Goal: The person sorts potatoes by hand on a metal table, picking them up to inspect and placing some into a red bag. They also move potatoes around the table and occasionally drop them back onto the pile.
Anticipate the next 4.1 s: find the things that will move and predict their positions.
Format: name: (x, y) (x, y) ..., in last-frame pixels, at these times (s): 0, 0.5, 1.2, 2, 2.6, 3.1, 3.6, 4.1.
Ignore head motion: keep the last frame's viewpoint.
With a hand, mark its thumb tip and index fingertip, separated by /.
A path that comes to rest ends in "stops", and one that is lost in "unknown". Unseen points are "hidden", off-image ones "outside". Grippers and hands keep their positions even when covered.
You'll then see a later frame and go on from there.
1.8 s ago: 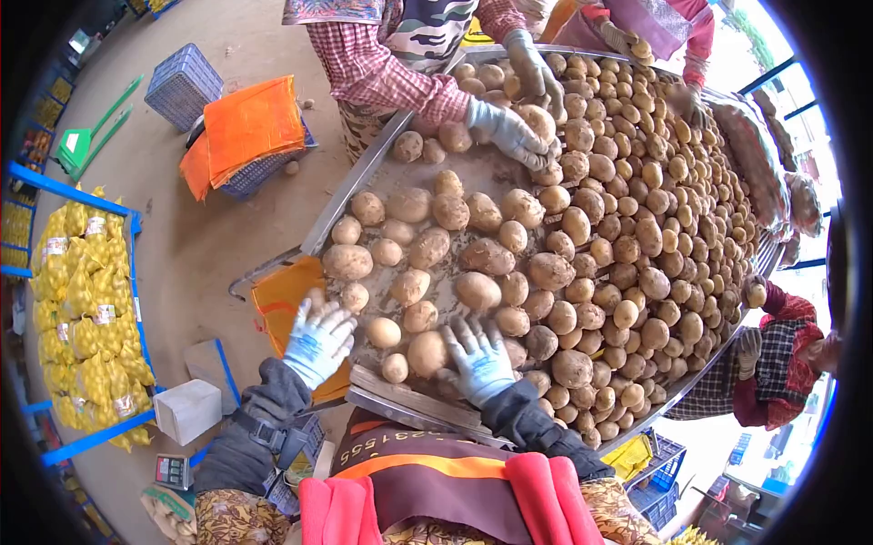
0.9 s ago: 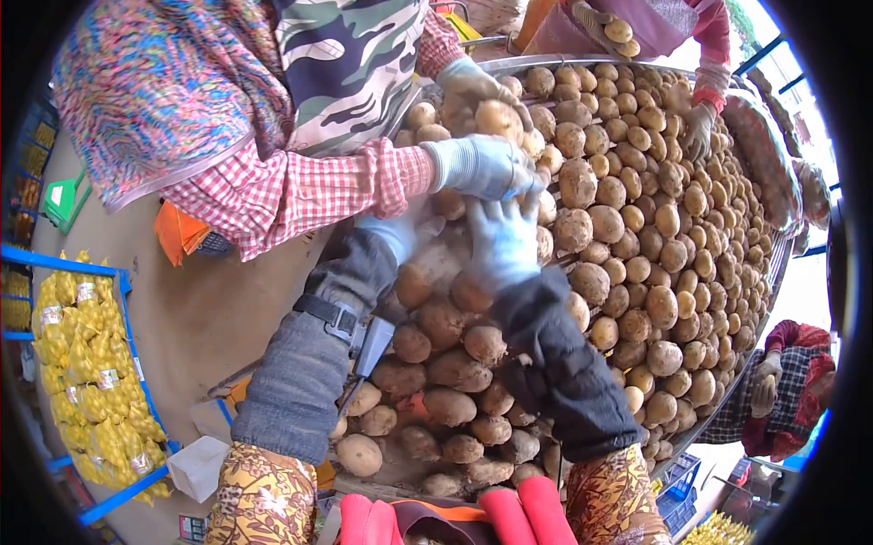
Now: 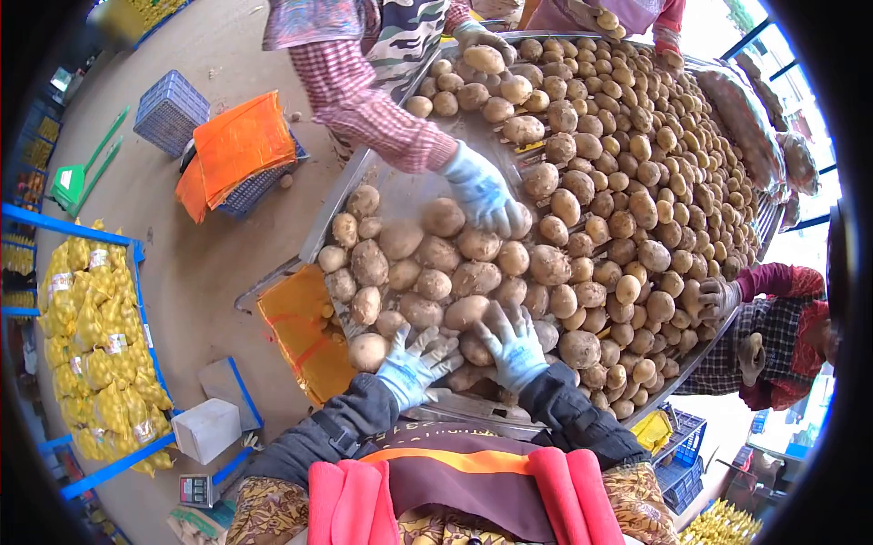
large muddy potato: hidden hidden hidden hidden hidden (494, 284) (512, 266) hidden
left hand: (444, 394)/(457, 358) (434, 417)/(446, 400) (447, 376)/(446, 363) (449, 369)/(461, 346) (434, 377)/(435, 363) (449, 354)/(445, 337) (470, 314)/(455, 284) (403, 341)/(398, 327)
right hand: (482, 371)/(476, 321) (430, 359)/(428, 319) (494, 362)/(490, 318) (503, 348)/(531, 305) (451, 260)/(451, 243) (529, 252)/(487, 268) (521, 327)/(538, 299) (438, 210)/(426, 188)

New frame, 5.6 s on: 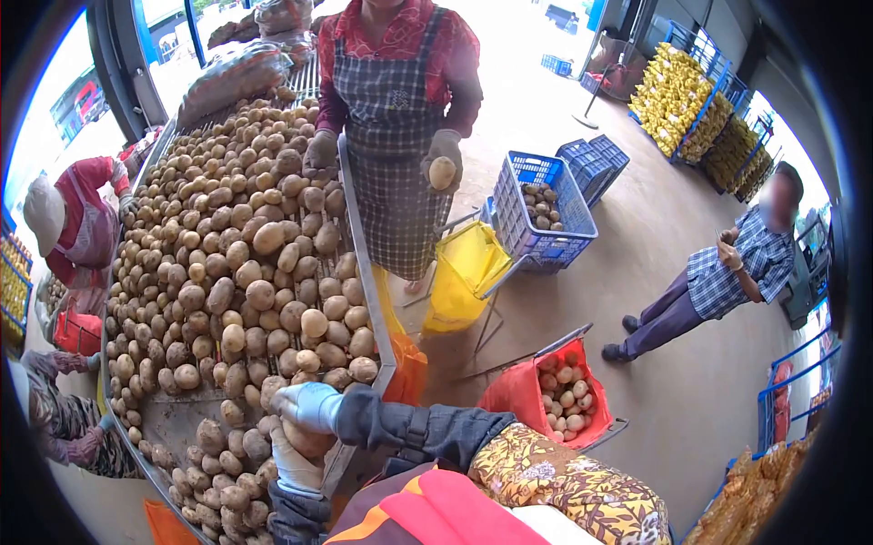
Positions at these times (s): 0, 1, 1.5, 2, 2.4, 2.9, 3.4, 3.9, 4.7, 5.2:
large round potato: (308, 436) (373, 371) (384, 364) (384, 374) (408, 364) (424, 370) (458, 286) hidden hidden hidden
left hand: (271, 416)/(299, 400) (341, 360)/(375, 354) (352, 355)/(382, 355) (350, 360)/(381, 366) (382, 362)/(370, 350) (449, 381)/(409, 340) (368, 387)/(378, 384) (332, 481)/(316, 464) (266, 525)/(263, 518) (201, 536)/(189, 533)
right hand: (277, 403)/(279, 405) (373, 388)/(365, 348) (384, 359)/(363, 347) (385, 333)/(367, 344) (415, 332)/(385, 354) (420, 341)/(397, 357) (484, 287)/(453, 287) (331, 434)/(304, 412) (236, 500)/(203, 471) (230, 529)/(202, 520)

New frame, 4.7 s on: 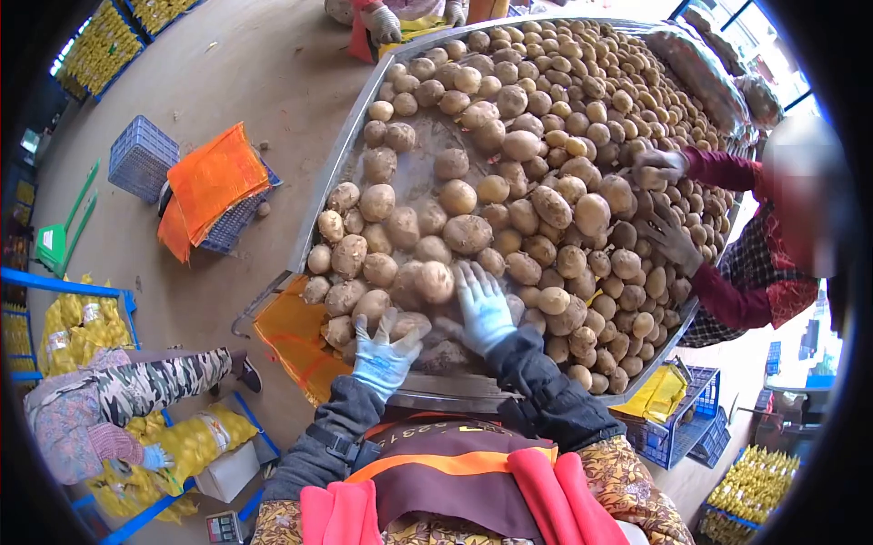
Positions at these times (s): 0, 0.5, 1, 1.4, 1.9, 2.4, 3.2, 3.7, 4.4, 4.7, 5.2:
small smooth potato: hidden hidden hidden hidden hidden hidden hidden (384, 265) (392, 291) (379, 301) (484, 325)
left hand: (409, 353)/(418, 346) (361, 302)/(350, 281) (380, 337)/(373, 303) (347, 201)/(338, 181) (386, 203)/(377, 197) (436, 333)/(436, 306) (403, 255)/(389, 218) (372, 237)/(386, 244) (402, 284)/(393, 270) (346, 271)/(380, 271) (488, 330)/(486, 309)
right hand: (441, 320)/(461, 266) (385, 323)/(370, 279) (405, 254)/(408, 229) (361, 161)/(366, 149) (367, 129)/(375, 111) (471, 288)/(457, 241) (422, 241)/(420, 225) (444, 155)/(447, 120) (475, 335)/(460, 307) (472, 287)/(473, 253) (530, 343)/(539, 330)

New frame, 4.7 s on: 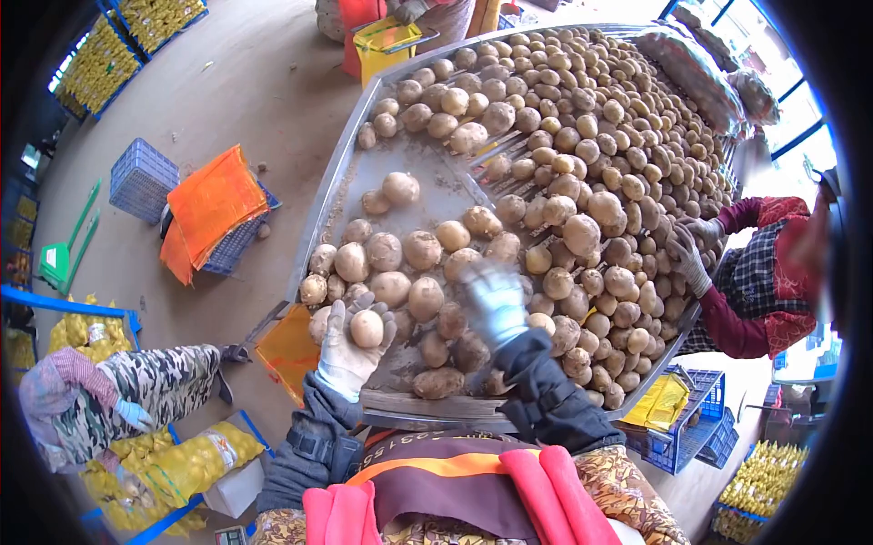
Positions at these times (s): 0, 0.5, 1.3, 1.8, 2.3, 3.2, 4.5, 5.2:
small smooth potato: (366, 328) (471, 348) (419, 386) (396, 374) (401, 347) (476, 371) hidden hidden
small yellowish potato: hidden hidden (471, 345) (413, 341) (400, 313) (482, 338) hidden hidden
small tan potato: hidden hidden hidden hidden (452, 298) (514, 359) hidden hidden
left hand: (333, 301)/(367, 299) (474, 354)/(474, 332) (434, 360)/(445, 335) (386, 328)/(412, 320) (375, 300)/(405, 296) (462, 320)/(503, 323) (577, 488)/(565, 486) (499, 452)/(505, 442)
right hand: (460, 311)/(459, 278) (519, 364)/(528, 351) (485, 352)/(496, 333) (492, 299)/(501, 264) (508, 262)/(504, 254) (481, 398)/(507, 343) (630, 532)/(632, 531) (506, 403)/(523, 372)

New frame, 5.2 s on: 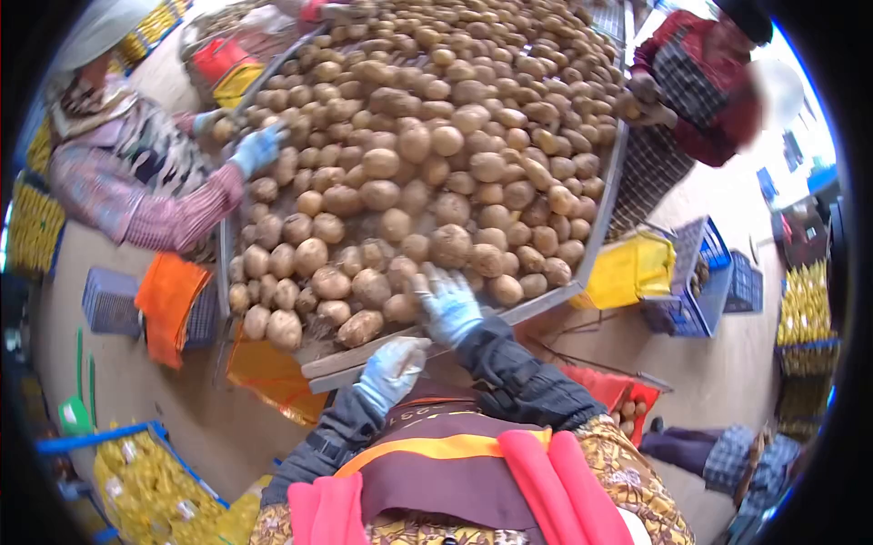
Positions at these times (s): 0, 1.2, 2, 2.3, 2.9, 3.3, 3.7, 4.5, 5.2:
pale oval potato: hidden hidden (633, 413) (645, 417) (638, 323) (618, 276) (611, 278) (618, 332) (625, 391)
left hand: (423, 358)/(425, 346) (413, 304)/(388, 293) (392, 306)/(381, 292) (400, 307)/(386, 294) (424, 316)/(412, 298) (519, 318)/(514, 292) (607, 303)/(613, 278) (610, 295)/(598, 276) (641, 372)/(629, 377)
right hand: (421, 313)/(414, 273) (625, 422)/(631, 416) (628, 418)/(640, 409) (638, 421)/(650, 413) (635, 327)/(642, 318) (613, 279)/(623, 268) (604, 279)/(617, 273) (609, 336)/(623, 326) (625, 383)/(621, 381)

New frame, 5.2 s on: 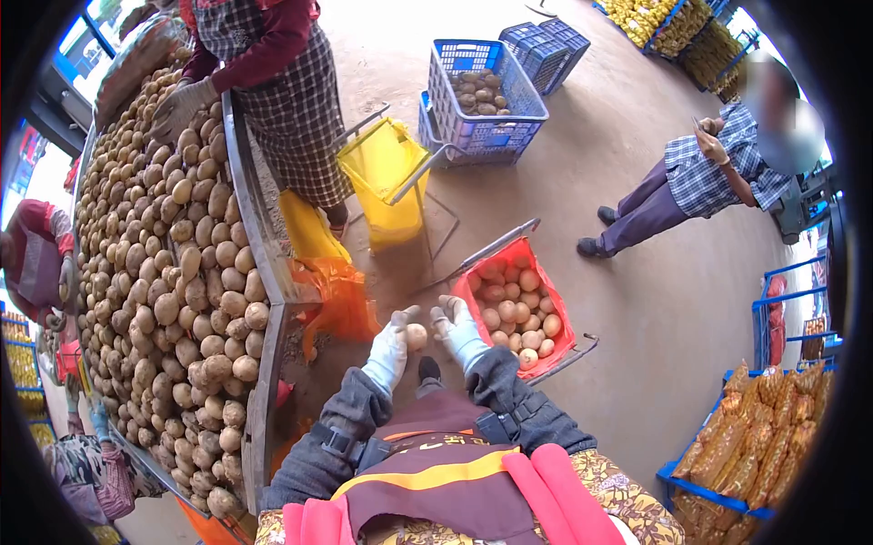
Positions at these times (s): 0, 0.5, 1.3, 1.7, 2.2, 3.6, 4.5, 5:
small pale potato: hidden hidden hidden hidden hidden hidden (180, 469) (153, 466)
left hand: (398, 309)/(417, 309) (383, 386)/(382, 369) (248, 473)/(232, 460) (237, 487)/(220, 478) (224, 489)/(214, 493) (179, 458)/(168, 455) (171, 468)/(175, 460) (144, 462)/(145, 450)
right hand: (433, 307)/(439, 300) (427, 399)/(419, 396) (237, 448)/(206, 439) (226, 455)/(192, 447) (197, 490)/(190, 495) (152, 429)/(149, 421) (127, 420)/(117, 418) (124, 420)/(119, 416)

